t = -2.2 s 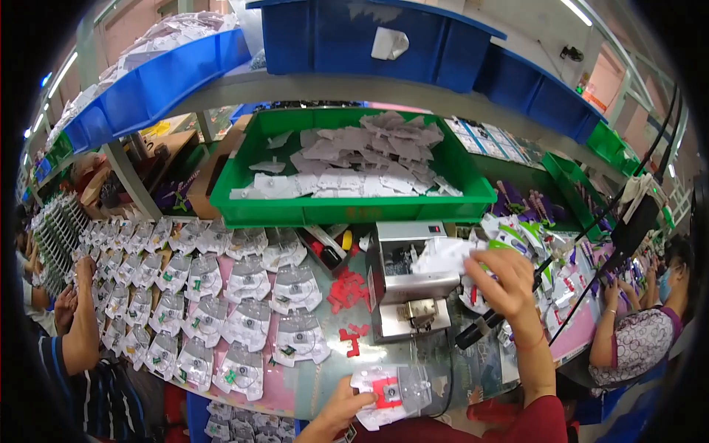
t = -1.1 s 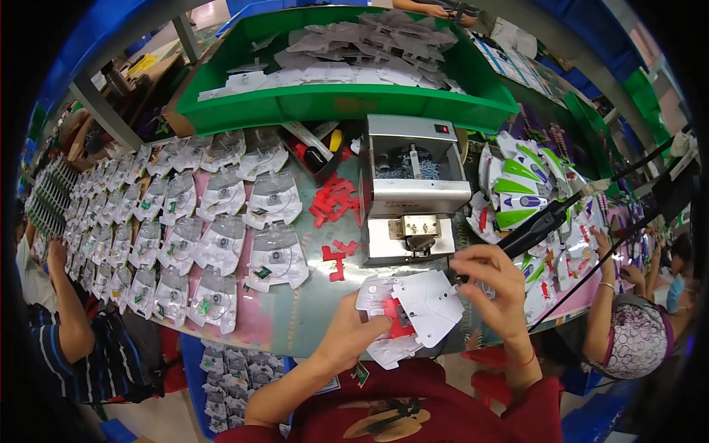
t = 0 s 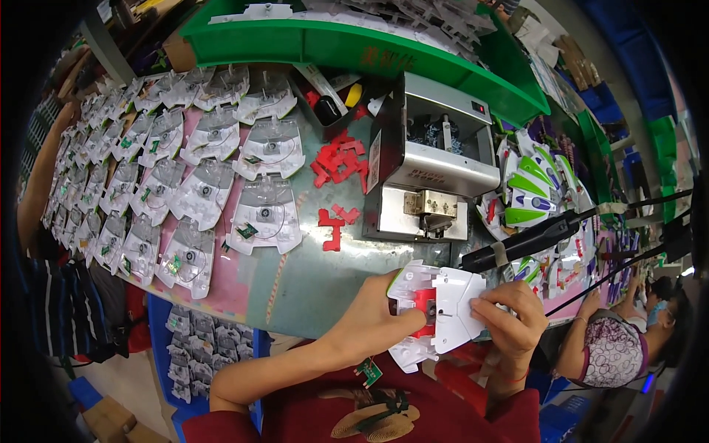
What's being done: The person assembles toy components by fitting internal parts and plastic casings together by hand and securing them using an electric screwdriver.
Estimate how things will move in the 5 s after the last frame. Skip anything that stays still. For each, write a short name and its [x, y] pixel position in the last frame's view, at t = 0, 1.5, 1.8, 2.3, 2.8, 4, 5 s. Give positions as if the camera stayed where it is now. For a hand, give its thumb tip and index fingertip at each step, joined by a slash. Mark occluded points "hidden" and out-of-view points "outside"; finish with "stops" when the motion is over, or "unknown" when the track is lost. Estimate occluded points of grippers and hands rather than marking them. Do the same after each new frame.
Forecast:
white toy casing with red inserts: [427, 316] [384, 315] [382, 314] [366, 298] [360, 288] [381, 296] [395, 315]
white plastic cover plate: [459, 309] [412, 311] [404, 311] [386, 291] [378, 279] [400, 288] [416, 316]
black electric screwdriver: [526, 241] [526, 241] [526, 241] [583, 242] [559, 212] [581, 291] [558, 298]
left hand: [420, 317]/[429, 302] [396, 323]/[395, 303] [390, 320]/[387, 298] [374, 305]/[370, 279] [370, 298]/[365, 271] [390, 308]/[389, 284] [408, 320]/[411, 301]
right hand: [474, 311]/[479, 302] [436, 328]/[451, 279] [500, 262]/[523, 245] [497, 246]/[505, 219] [440, 221]/[449, 202] [466, 289]/[466, 275] [433, 330]/[449, 317]

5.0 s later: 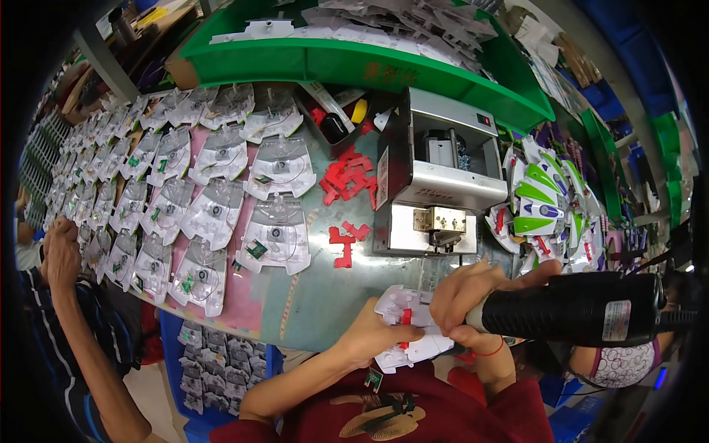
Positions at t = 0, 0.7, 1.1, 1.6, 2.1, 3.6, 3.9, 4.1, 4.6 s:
white toy casing with red inserts: [408, 327] [398, 308] [391, 301] [400, 307] [387, 311] hidden hidden hidden hidden
white plastic cover plate: [428, 328] [415, 299] [411, 292] [420, 297] [407, 301] hidden hidden hidden hidden
black electric screwdriver: [565, 310] [575, 265] [573, 272] [551, 339] [558, 272] [530, 256] stops
white toy casing with wired circuit board: [275, 234] [275, 234] [275, 234] [275, 234] [275, 234] [275, 234] [275, 234] [275, 234] [329, 276]
left hand: [420, 332]/[423, 312] [409, 315]/[408, 289] [402, 310]/[402, 285] [412, 309]/[411, 295] [400, 320]/[397, 294] [396, 330]/[409, 307] [295, 287]/[302, 277] [287, 263]/[294, 258] [357, 321]/[347, 290]
right hand: [444, 344]/[459, 331] [465, 250]/[473, 247] [459, 324]/[470, 285] [448, 371]/[457, 358] [498, 301]/[489, 297] [606, 278]/[603, 271] [562, 338]/[559, 320] [513, 358]/[521, 345] [392, 327]/[378, 309]

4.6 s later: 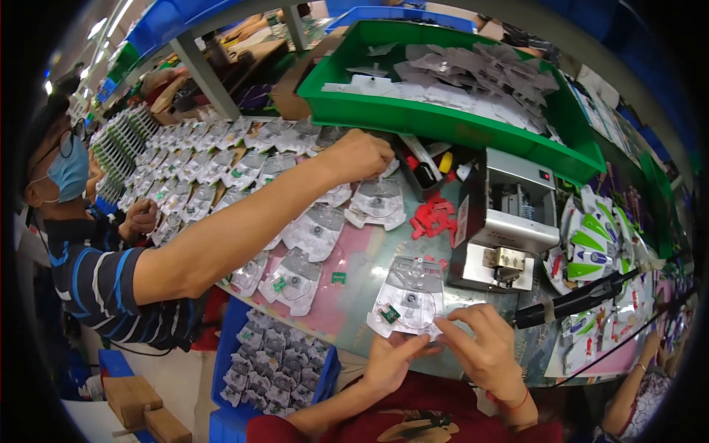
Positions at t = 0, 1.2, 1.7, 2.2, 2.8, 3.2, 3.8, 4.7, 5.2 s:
white toy casing with wired circuit board: [408, 298] [409, 319] [374, 315] [409, 289] [403, 297] [414, 307] [415, 305] stops
left hand: [423, 339]/[420, 313] [412, 349]/[414, 325] [388, 334]/[384, 308] [413, 336]/[407, 320] [405, 336]/[402, 330] [417, 336]/[417, 332] [417, 331]/[417, 324] [418, 328]/[417, 314] [409, 328]/[399, 298]
right hand: [452, 345]/[445, 326] [434, 384]/[423, 377] [606, 302]/[612, 281] unknown

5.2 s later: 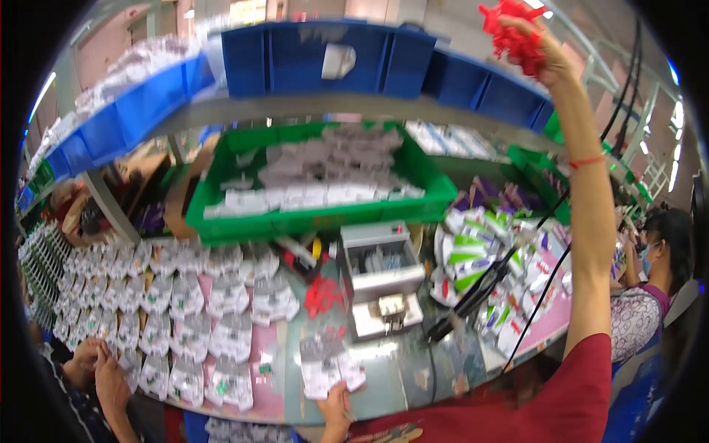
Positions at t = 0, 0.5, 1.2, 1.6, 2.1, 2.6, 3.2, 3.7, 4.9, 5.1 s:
white toy casing with wired circuit board: [330, 365] [321, 367] [316, 374] [302, 368] [296, 347] [299, 340] [300, 348] [302, 354] [291, 354] [298, 357]
handful of red plastic parts: [514, 37] [415, 341] [380, 354] [398, 350] stops
small red plastic lever: hidden [307, 198] hidden hidden hidden hidden [315, 205] [314, 209] [414, 349] [444, 365]
left hand: [338, 387]/[320, 368] [336, 384]/[321, 365] [335, 391]/[317, 373] [280, 387]/[276, 376] [184, 393]/[190, 378] [236, 365]/[237, 359] [237, 379]/[239, 371] [230, 384]/[227, 377] [303, 373]/[297, 356] [310, 376]/[301, 357]
right hand: [500, 21]/[496, 15] [412, 361]/[395, 342] [405, 365]/[381, 354] [419, 249]/[405, 236] [322, 205]/[313, 203] [320, 218]/[306, 223] [321, 214]/[315, 209] [322, 213]/[318, 211] [425, 352]/[429, 349] [446, 369]/[450, 368]

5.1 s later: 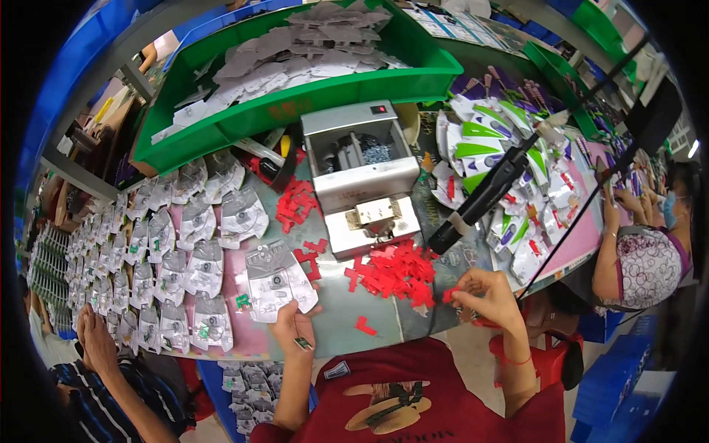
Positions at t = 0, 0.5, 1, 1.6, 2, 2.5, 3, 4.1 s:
white toy casing with wired circuit board: [278, 281] [307, 300] [348, 300] [339, 308] [348, 311] [331, 323] [324, 354] [352, 353]
small red plastic lever: [451, 295] [450, 281] [447, 287] [347, 314] [348, 315] [336, 328] [327, 367] [349, 368]
small red plastic lever: [311, 266] [311, 266] [311, 266] [311, 266] [311, 266] [311, 266] [307, 267] [335, 340]
left hand: [291, 304]/[283, 281] [319, 328]/[310, 301] [365, 328]/[357, 323] [364, 332]/[361, 330] [372, 338]/[369, 331] [340, 345]/[334, 332] [313, 371]/[309, 351] [336, 368]/[342, 336]
right hand: [453, 298]/[458, 296] [458, 276]/[457, 270] [456, 302]/[456, 296] [378, 330]/[361, 322] [375, 341]/[360, 324] [352, 352]/[336, 339] [338, 298]/[318, 284] [343, 336]/[340, 334]

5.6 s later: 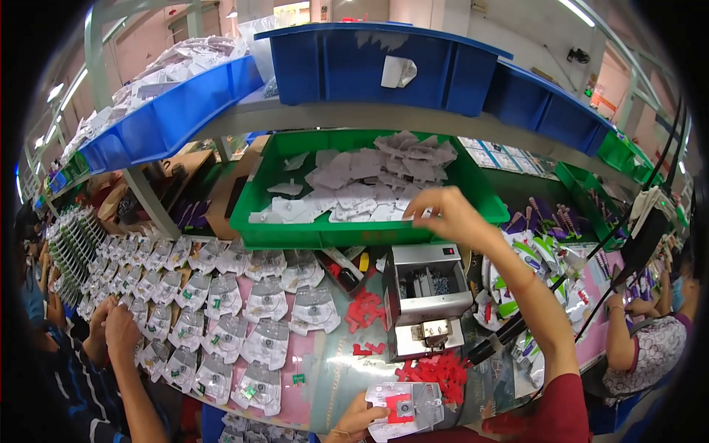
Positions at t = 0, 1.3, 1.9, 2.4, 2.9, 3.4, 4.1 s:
white toy casing with wired circuit board: [404, 409] [412, 391] [432, 393] [445, 393] [446, 394] [440, 399] [422, 399]
small red plastic lever: [399, 419] [411, 400] [434, 403] [447, 403] [447, 403] [436, 410] hidden
small red plastic lever: [398, 400] [410, 379] [426, 383] [434, 382] [431, 381] [427, 387] [419, 391]
white plastic cover plate: hidden [444, 385] [455, 383] [472, 383] [471, 384] [458, 393] [440, 391]
left hand: [391, 413]/[397, 393] [403, 394]/[409, 376] [426, 397]/[432, 375] [438, 397]/[447, 379] [440, 395]/[447, 379] [431, 405]/[440, 387] [431, 402]/[430, 387]
right hand: [423, 227]/[416, 221] [448, 361]/[438, 359] [471, 378]/[466, 365] [488, 379]/[483, 372] [488, 383]/[482, 376] [470, 401]/[462, 378] [439, 414]/[436, 377]

